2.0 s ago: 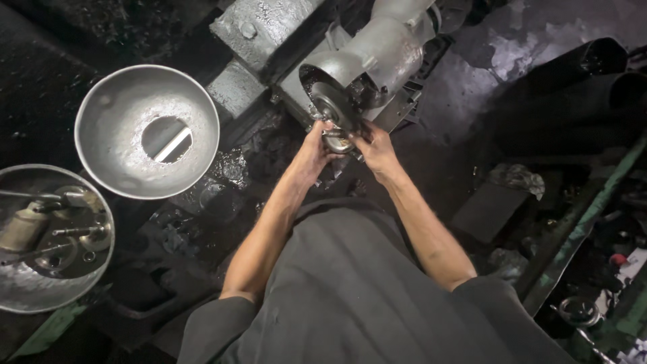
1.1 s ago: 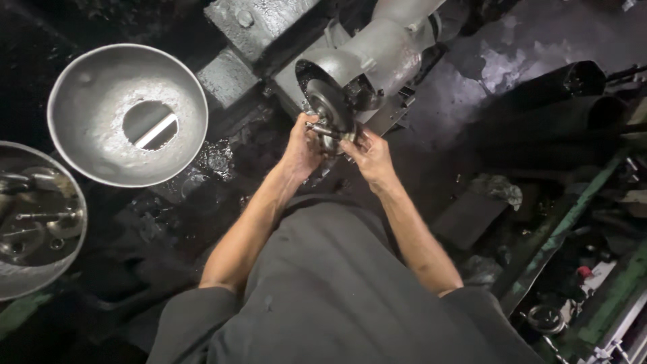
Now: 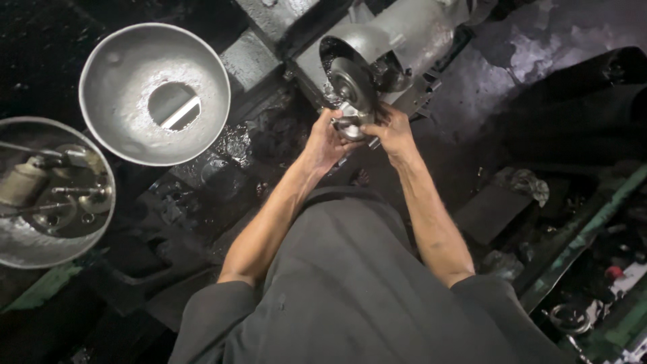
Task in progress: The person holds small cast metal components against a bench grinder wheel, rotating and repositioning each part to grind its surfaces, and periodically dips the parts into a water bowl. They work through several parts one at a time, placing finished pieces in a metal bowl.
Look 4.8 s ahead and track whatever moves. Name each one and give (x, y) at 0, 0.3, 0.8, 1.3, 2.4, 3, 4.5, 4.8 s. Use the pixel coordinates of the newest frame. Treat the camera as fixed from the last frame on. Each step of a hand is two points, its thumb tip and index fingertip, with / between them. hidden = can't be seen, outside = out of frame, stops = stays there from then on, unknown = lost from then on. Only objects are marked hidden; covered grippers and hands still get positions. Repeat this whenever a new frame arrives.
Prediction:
metal disc with shaft: (352, 122) (368, 131) (350, 128) (346, 128) (363, 133) (376, 132) (353, 130) (344, 132)
left hand: (338, 112)/(359, 115) (352, 116)/(370, 123) (334, 111)/(358, 116) (329, 111)/(354, 119) (348, 122)/(366, 127) (358, 128)/(367, 132) (334, 111)/(359, 125) (332, 119)/(354, 131)
right hand: (363, 131)/(364, 104) (374, 140)/(377, 115) (363, 134)/(363, 109) (357, 132)/(358, 110) (367, 143)/(366, 129) (373, 145)/(373, 131) (360, 144)/(359, 128) (352, 142)/(350, 129)

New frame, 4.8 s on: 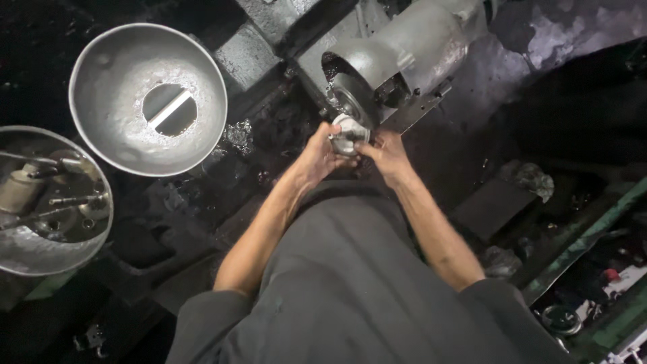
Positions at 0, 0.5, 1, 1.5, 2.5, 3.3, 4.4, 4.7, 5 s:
metal disc with shaft: (349, 135) (354, 134) (373, 141) (379, 147) (368, 138) (379, 140) (363, 136) (366, 136) (381, 142)
left hand: (337, 124)/(359, 134) (344, 127)/(366, 138) (361, 141)/(366, 134) (368, 155)/(373, 138) (318, 121)/(371, 134) (331, 128)/(379, 141) (315, 127)/(364, 127) (320, 128)/(360, 127) (335, 132)/(376, 138)
right hand: (357, 146)/(355, 131) (365, 143)/(364, 125) (378, 155)/(379, 126) (388, 149)/(390, 128) (365, 147)/(367, 138) (376, 147)/(382, 128) (359, 141)/(365, 127) (362, 141)/(370, 120) (375, 149)/(386, 129)

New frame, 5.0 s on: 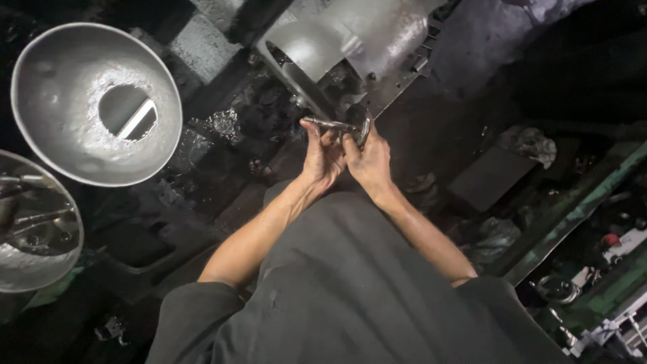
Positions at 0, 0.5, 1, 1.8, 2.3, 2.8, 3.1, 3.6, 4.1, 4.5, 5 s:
metal disc with shaft: (354, 127) (380, 150) (332, 121) (384, 140) (336, 124) (357, 127) (389, 141) (338, 124) (355, 122) (378, 145) (332, 122)
left hand: (303, 122)/(350, 123) (328, 154)/(369, 135) (277, 123)/(327, 117) (334, 140)/(372, 134) (281, 124)/(332, 117) (309, 122)/(354, 125) (339, 143)/(377, 139) (280, 125)/(334, 119) (302, 119)/(355, 121) (321, 146)/(372, 136) (278, 118)/(333, 107)
right hand: (347, 136)/(357, 114) (374, 170)/(411, 133) (327, 131)/(330, 119) (370, 154)/(391, 121) (332, 136)/(340, 116) (353, 135)/(366, 116) (381, 158)/(412, 128) (330, 132)/(337, 118) (349, 131)/(363, 111) (372, 163)/(406, 129) (324, 126)/(340, 95)

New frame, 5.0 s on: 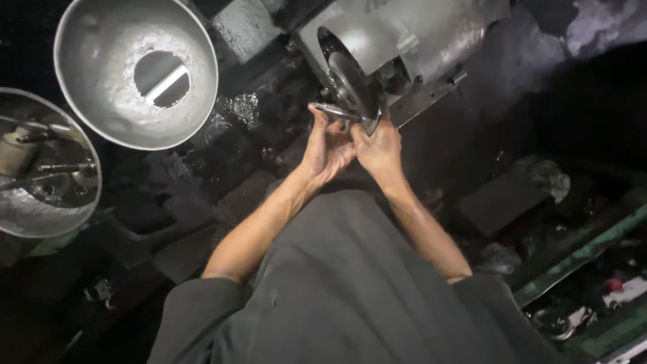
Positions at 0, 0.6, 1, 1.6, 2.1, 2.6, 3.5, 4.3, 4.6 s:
metal disc with shaft: (363, 119) (407, 143) (375, 130) (404, 139) (382, 131) (392, 133) (382, 122) (381, 152) (378, 159)
left hand: (311, 107)/(365, 106) (359, 131)/(403, 134) (324, 122)/(368, 117) (363, 127)/(400, 128) (336, 126)/(375, 122) (347, 122)/(388, 123) (333, 109)/(386, 112) (384, 137)/(394, 143) (374, 140)/(381, 129)
right hand: (354, 123)/(375, 94) (392, 154)/(420, 130) (365, 138)/(380, 115) (394, 146)/(416, 127) (370, 142)/(383, 111) (385, 142)/(397, 117) (375, 129)/(385, 108) (377, 130)/(381, 129) (373, 155)/(367, 144)

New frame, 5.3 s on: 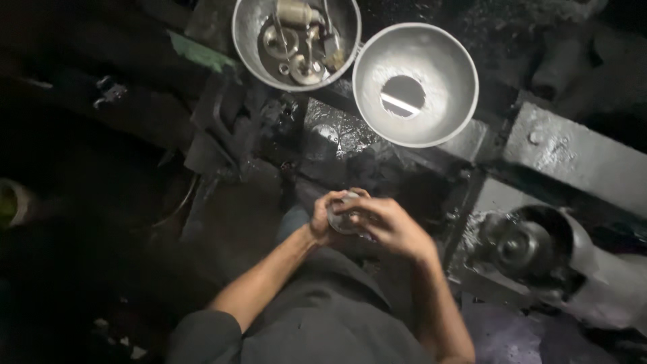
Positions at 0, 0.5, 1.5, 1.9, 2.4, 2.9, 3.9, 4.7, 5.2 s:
metal disc with shaft: (345, 213) (220, 108) (304, 6) (304, 4) (303, 24) (287, 19) hidden (284, 72) (286, 71)
metal disc with shaft: (306, 69) (306, 69) (306, 69) (306, 69) (306, 69) (306, 69) (306, 69) (306, 66) outside
cleaning brush with dark handle: (332, 34) (328, 6) (325, 23) (309, 39) (339, 16) (319, 37) (330, 58) (319, 71) (313, 79)
left hand: (340, 194)/(364, 198) (215, 99)/(246, 101) outside outside outside/(322, 3) outside (286, 67)/(285, 49) (288, 75)/(288, 56) outside
right hand: (355, 217)/(346, 205) (333, 49)/(345, 34) (320, 33)/(326, 30) (310, 42)/(314, 39) (331, 27)/(344, 23) (307, 49)/(314, 39) (312, 92)/(326, 61) (305, 44)/(320, 63) (328, 8)/(321, 25)

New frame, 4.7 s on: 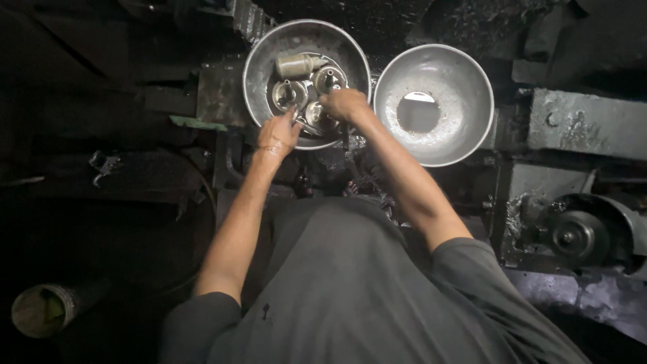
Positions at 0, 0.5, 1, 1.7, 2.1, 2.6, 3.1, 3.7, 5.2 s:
metal disc with shaft: (319, 113) (325, 49) outside (265, 71) (303, 97) hidden hidden hidden (517, 256)
left hand: (301, 124)/(294, 104) (318, 53)/(320, 31) outside (320, 47)/(314, 24) (304, 75)/(302, 54) (326, 107)/(330, 84) (398, 176)/(406, 154) (463, 236)/(472, 212) (450, 245)/(464, 221)
right hand: (314, 94)/(329, 104) (345, 75)/(335, 84) (408, 91)/(399, 88) (405, 187)/(400, 184) (394, 209)/(390, 206) (391, 226)/(387, 223) (450, 249)/(443, 242) (490, 315)/(481, 305) (469, 251)/(466, 238)

